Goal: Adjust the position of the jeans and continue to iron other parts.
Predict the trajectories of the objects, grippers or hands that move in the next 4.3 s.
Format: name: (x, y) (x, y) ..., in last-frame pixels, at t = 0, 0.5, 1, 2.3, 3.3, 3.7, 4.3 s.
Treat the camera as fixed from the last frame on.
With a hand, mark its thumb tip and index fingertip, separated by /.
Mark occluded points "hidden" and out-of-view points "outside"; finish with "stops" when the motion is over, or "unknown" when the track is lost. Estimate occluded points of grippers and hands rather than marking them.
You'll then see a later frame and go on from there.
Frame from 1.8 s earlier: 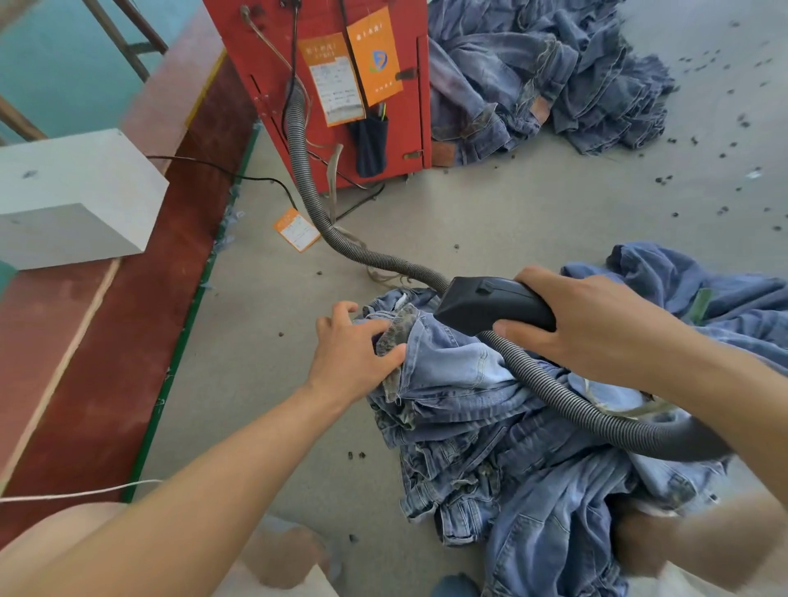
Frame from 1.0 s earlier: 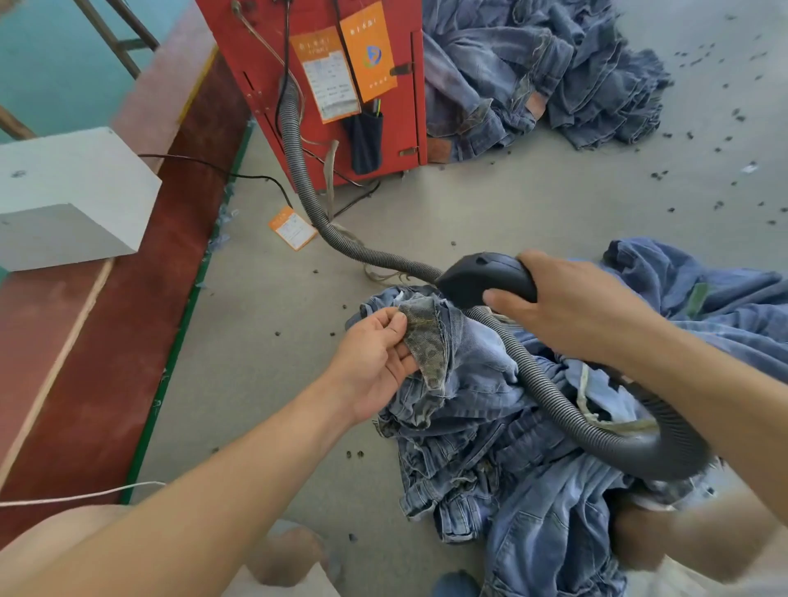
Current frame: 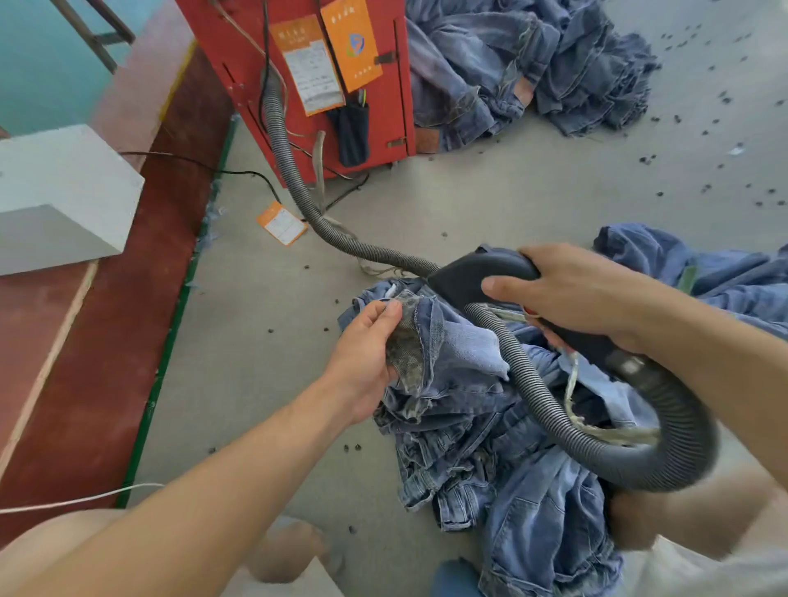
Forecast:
black handheld iron head with gray hose: (490, 273) (481, 283) (487, 274) (468, 322) (466, 310) (458, 311) (487, 298)
blue jeans with camouflage pocket flaps: (462, 354) (466, 357) (461, 359) (453, 376) (456, 372) (453, 371) (455, 365)
left hand: (402, 305)/(409, 318) (409, 305)/(402, 332) (398, 302)/(409, 321) (383, 294)/(411, 297) (387, 307)/(411, 299) (381, 304)/(407, 298) (377, 307)/(407, 303)
right hand: (483, 279)/(503, 291) (473, 291)/(495, 303) (482, 281)/(503, 290) (464, 333)/(493, 331) (465, 322)/(492, 319) (458, 327)/(481, 317) (483, 310)/(502, 316)

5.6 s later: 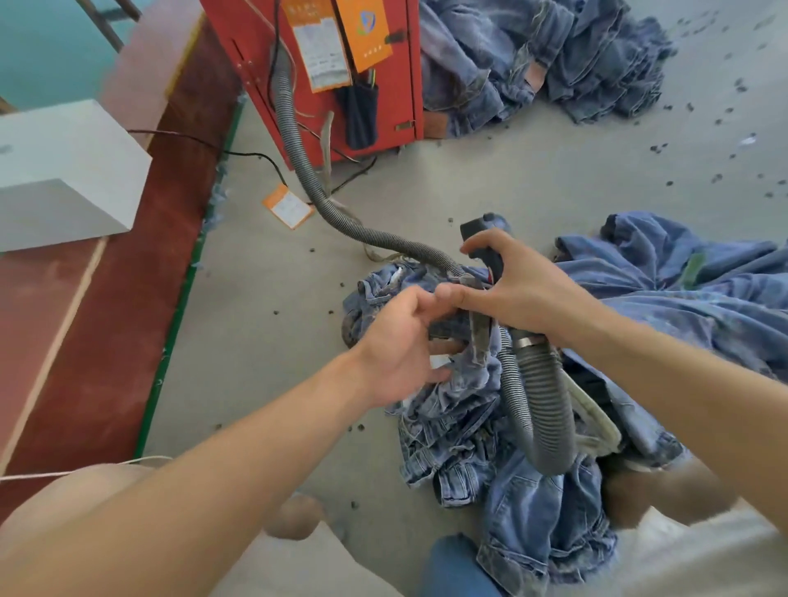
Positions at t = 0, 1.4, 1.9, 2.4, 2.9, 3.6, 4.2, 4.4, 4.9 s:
black handheld iron head with gray hose: (488, 252) (480, 312) (508, 333) (505, 350) (532, 281) (491, 345) (508, 292) (497, 309) (494, 265)
blue jeans with camouflage pocket flaps: (474, 357) (472, 355) (451, 340) (445, 335) (470, 348) (455, 318) (462, 344) (467, 351) (462, 333)
left hand: (439, 302)/(482, 305) (373, 293)/(395, 294) (372, 296)/(394, 301) (367, 291)/(393, 299) (410, 330)/(408, 329) (403, 299)/(417, 311) (369, 300)/(379, 278) (371, 293)/(386, 287) (360, 275)/(381, 281)
right hand: (436, 283)/(459, 248) (500, 329)/(499, 310) (529, 344)/(515, 325) (532, 359)/(510, 338) (555, 301)/(544, 277) (520, 351)/(493, 331) (537, 312)/(514, 283) (505, 323)/(510, 299) (506, 287)/(505, 257)

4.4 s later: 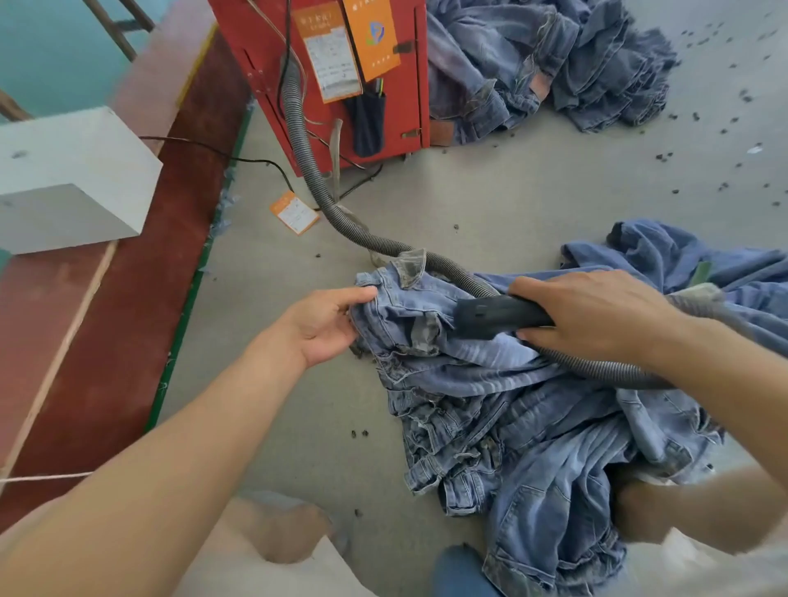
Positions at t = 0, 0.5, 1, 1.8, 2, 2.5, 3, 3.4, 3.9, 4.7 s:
black handheld iron head with gray hose: (505, 315) (502, 271) (520, 258) (521, 240) (497, 270) (472, 254) (472, 247) (497, 263) (485, 289) (496, 286)
blue jeans with camouflage pocket flaps: (474, 357) (469, 339) (477, 337) (467, 344) (470, 344) (480, 355) (472, 348) (472, 345) (480, 355) (482, 358)
left hand: (378, 298)/(393, 293) (368, 280)/(388, 286) (401, 270)/(413, 268) (393, 288)/(433, 289) (399, 288)/(440, 290) (427, 324)/(448, 302) (396, 335)/(418, 335) (404, 287)/(420, 275) (393, 263)/(430, 267) (378, 242)/(438, 262)
right hand: (513, 329)/(518, 304) (515, 293)/(513, 263) (536, 287)/(535, 252) (521, 260)/(537, 254) (499, 285)/(504, 282) (478, 274)/(488, 266) (474, 269)/(488, 262) (506, 288)/(520, 273) (496, 312)/(506, 297) (506, 311)/(518, 296)

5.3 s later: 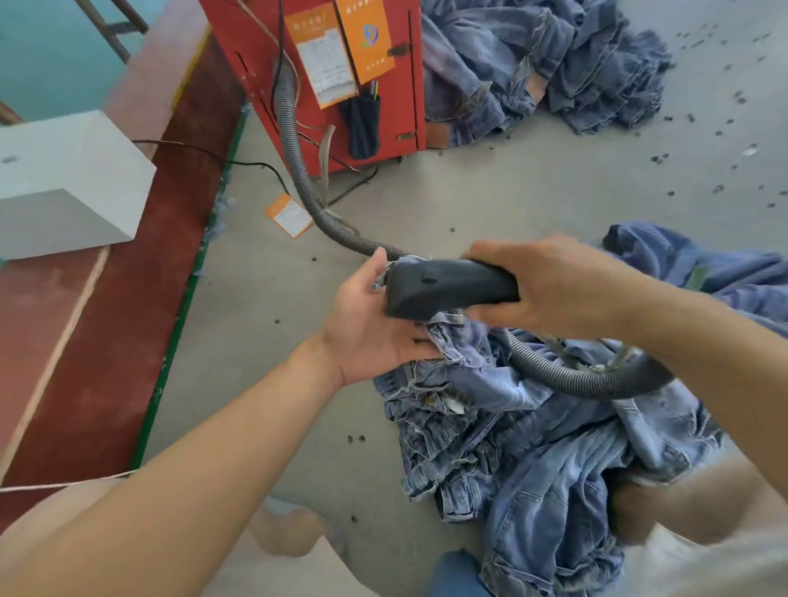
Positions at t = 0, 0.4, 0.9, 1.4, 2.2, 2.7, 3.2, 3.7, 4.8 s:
black handheld iron head with gray hose: (453, 286) (461, 284) (485, 244) (506, 235) (521, 276) (534, 299) (503, 290) (542, 294) (523, 245)
blue jeans with camouflage pocket flaps: (492, 375) (489, 370) (485, 356) (485, 352) (481, 349) (479, 348) (479, 359) (493, 349) (492, 351)
left hand: (393, 250)/(457, 280) (386, 246)/(452, 273) (382, 252)/(431, 268) (378, 262)/(424, 263) (386, 288)/(389, 253) (407, 323)/(410, 326) (455, 338)/(434, 352) (443, 320)/(466, 332) (414, 299)/(447, 302)
right hand: (474, 308)/(463, 280) (481, 308)/(473, 284) (502, 279)/(498, 247) (519, 266)/(524, 239) (538, 295)/(533, 271) (564, 280)/(543, 280) (521, 301)/(505, 278) (562, 310)/(551, 292) (539, 280)/(541, 252)

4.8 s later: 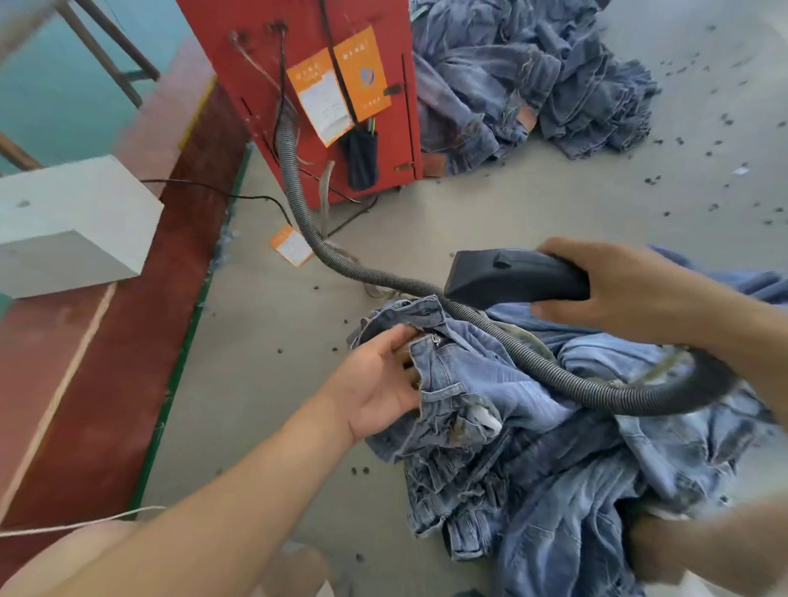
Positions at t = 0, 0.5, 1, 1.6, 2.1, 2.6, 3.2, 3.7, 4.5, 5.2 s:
black handheld iron head with gray hose: (517, 277) (510, 275) (514, 302) (509, 307) (503, 312) (481, 313) (504, 279) (520, 262) (514, 263) (534, 253)
blue jeans with camouflage pocket flaps: (492, 382) (489, 389) (487, 403) (488, 401) (491, 403) (496, 405) (499, 405) (491, 403) (495, 393) (490, 397)
left hand: (413, 330)/(446, 332) (425, 329)/(444, 332) (427, 334)/(442, 332) (432, 306)/(446, 323) (429, 306)/(459, 327) (414, 317)/(441, 333) (424, 313)/(460, 328) (428, 301)/(457, 330) (442, 358)/(457, 327) (439, 341)/(439, 328)
right hand: (535, 311)/(536, 283) (517, 305)/(527, 284) (520, 321)/(526, 314) (517, 337)/(521, 317) (510, 336)/(519, 322) (489, 335)/(498, 325) (511, 307)/(522, 291) (522, 287)/(536, 276) (515, 290)/(532, 281) (536, 286)/(554, 272)

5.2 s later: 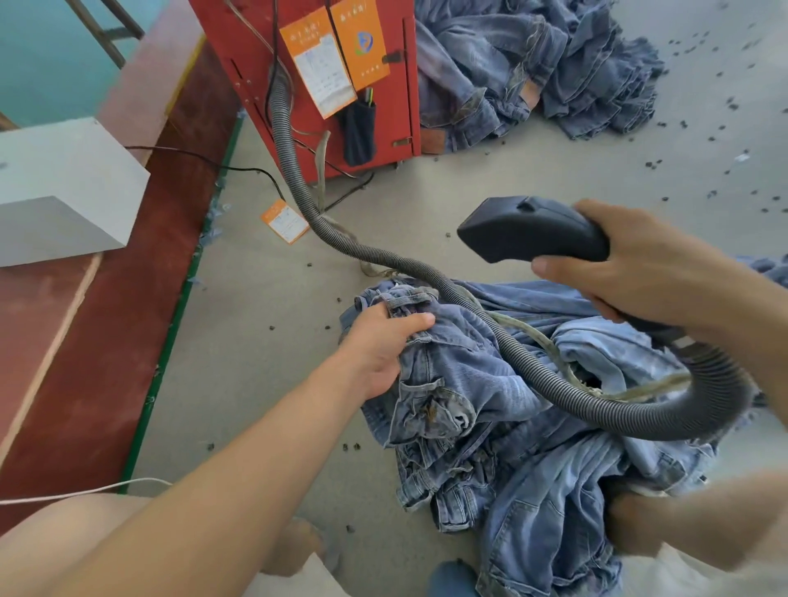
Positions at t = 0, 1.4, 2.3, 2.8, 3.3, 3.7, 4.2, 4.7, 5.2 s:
black handheld iron head with gray hose: (534, 229) (515, 278) (540, 238) (514, 239) (542, 216) (534, 236) (514, 247) (510, 279) (541, 221)
blue jeans with camouflage pocket flaps: (483, 375) (504, 373) (495, 367) (495, 368) (494, 369) (490, 369) (488, 368) (493, 367) (498, 370)
left hand: (433, 319)/(433, 307) (452, 330)/(464, 279) (447, 326)/(461, 297) (451, 337)/(466, 312) (443, 329)/(463, 307) (428, 291)/(433, 298) (406, 316)/(415, 301) (439, 349)/(449, 309) (466, 319)/(474, 321)
right hand: (535, 264)/(554, 249) (518, 307)/(529, 293) (537, 269)/(552, 257) (523, 273)/(531, 254) (545, 254)/(555, 233) (542, 272)/(549, 248) (521, 277)/(525, 259) (518, 306)/(520, 288) (535, 250)/(559, 250)

